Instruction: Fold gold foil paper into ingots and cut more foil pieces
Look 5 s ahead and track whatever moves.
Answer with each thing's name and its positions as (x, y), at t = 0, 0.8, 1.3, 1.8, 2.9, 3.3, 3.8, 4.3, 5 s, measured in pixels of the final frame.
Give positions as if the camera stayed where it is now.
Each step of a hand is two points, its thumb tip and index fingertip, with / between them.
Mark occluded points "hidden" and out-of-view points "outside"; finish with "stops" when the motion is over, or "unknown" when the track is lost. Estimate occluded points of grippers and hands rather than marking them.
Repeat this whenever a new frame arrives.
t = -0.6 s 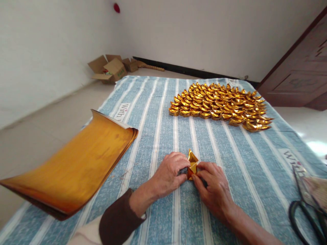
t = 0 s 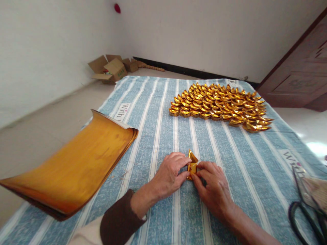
left hand: (190, 174)/(193, 164) (191, 173)/(194, 164) (188, 172)/(193, 163) (189, 172)/(193, 164) (187, 173)/(192, 165) (188, 178)/(193, 179) (187, 177)/(192, 177) (186, 174)/(189, 172) (187, 175)/(191, 167)
right hand: (195, 173)/(193, 177) (194, 173)/(190, 172) (193, 174)/(188, 169) (194, 174)/(189, 170) (193, 174)/(189, 169) (193, 174)/(190, 171) (193, 174)/(189, 171) stops

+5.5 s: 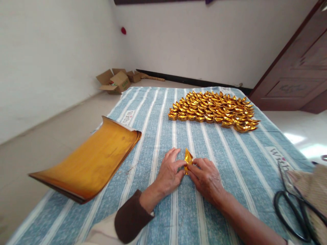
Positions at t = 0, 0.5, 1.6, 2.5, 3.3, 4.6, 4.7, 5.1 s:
small folded gold foil piece: (188, 161) (188, 163) (189, 163) (188, 163) (189, 162) (184, 168) stops
right hand: (189, 169)/(187, 169) (196, 174)/(190, 174) (194, 180)/(190, 176) (191, 156)/(190, 155) (191, 160)/(190, 156) (187, 175)/(186, 178) (187, 175)/(185, 178) (186, 175)/(183, 175)

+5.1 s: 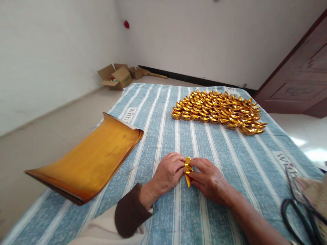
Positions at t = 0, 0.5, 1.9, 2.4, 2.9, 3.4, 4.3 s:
right hand: (190, 177)/(187, 177) (190, 176)/(187, 176) (189, 168)/(189, 172) (189, 167)/(190, 172) stops

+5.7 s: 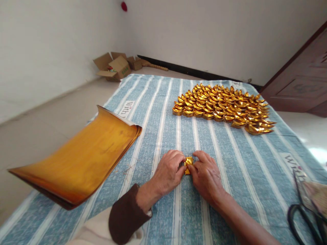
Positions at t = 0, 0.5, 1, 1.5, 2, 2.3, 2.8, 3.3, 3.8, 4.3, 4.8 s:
left hand: (186, 166)/(187, 165) (188, 166)/(193, 158) (185, 167)/(192, 154) (184, 167)/(191, 161) stops
right hand: (192, 163)/(190, 169) (192, 163)/(190, 169) (192, 163)/(189, 169) (191, 162)/(189, 167) (192, 162)/(190, 168) (189, 164)/(185, 165) (188, 171)/(186, 166) (188, 170)/(185, 167) (188, 170)/(184, 165) stops

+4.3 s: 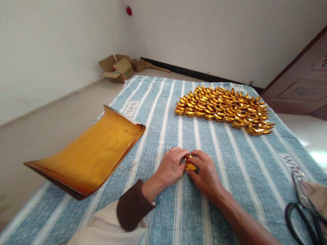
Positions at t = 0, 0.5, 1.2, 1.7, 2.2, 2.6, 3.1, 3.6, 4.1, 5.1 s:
right hand: (189, 167)/(184, 162) (189, 168)/(183, 161) (189, 168)/(184, 161) (191, 168)/(183, 160) (192, 166)/(183, 159) (195, 168)/(184, 159) (197, 167)/(185, 162) (193, 166)/(185, 161) (189, 169)/(185, 159) (188, 168)/(185, 164)

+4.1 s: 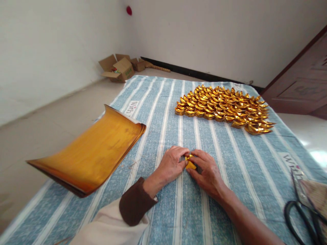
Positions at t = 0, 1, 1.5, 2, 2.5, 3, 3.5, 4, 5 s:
small folded gold foil piece: (190, 163) (190, 162) (189, 163) (189, 162) (189, 161) (186, 165) (171, 157) (169, 155) (173, 156)
left hand: (186, 162)/(191, 158) (186, 162)/(191, 157) (186, 162)/(191, 155) (185, 162)/(190, 154) (184, 161)/(188, 157) (184, 165)/(182, 160) (171, 159)/(169, 153) (168, 155)/(167, 151) (171, 156)/(169, 153)
right hand: (189, 168)/(185, 158) (188, 167)/(185, 163) (192, 166)/(187, 163) (194, 167)/(190, 158) (191, 167)/(190, 161) (188, 169)/(188, 157) (174, 159)/(173, 155) (173, 160)/(171, 155) (176, 155)/(178, 161)

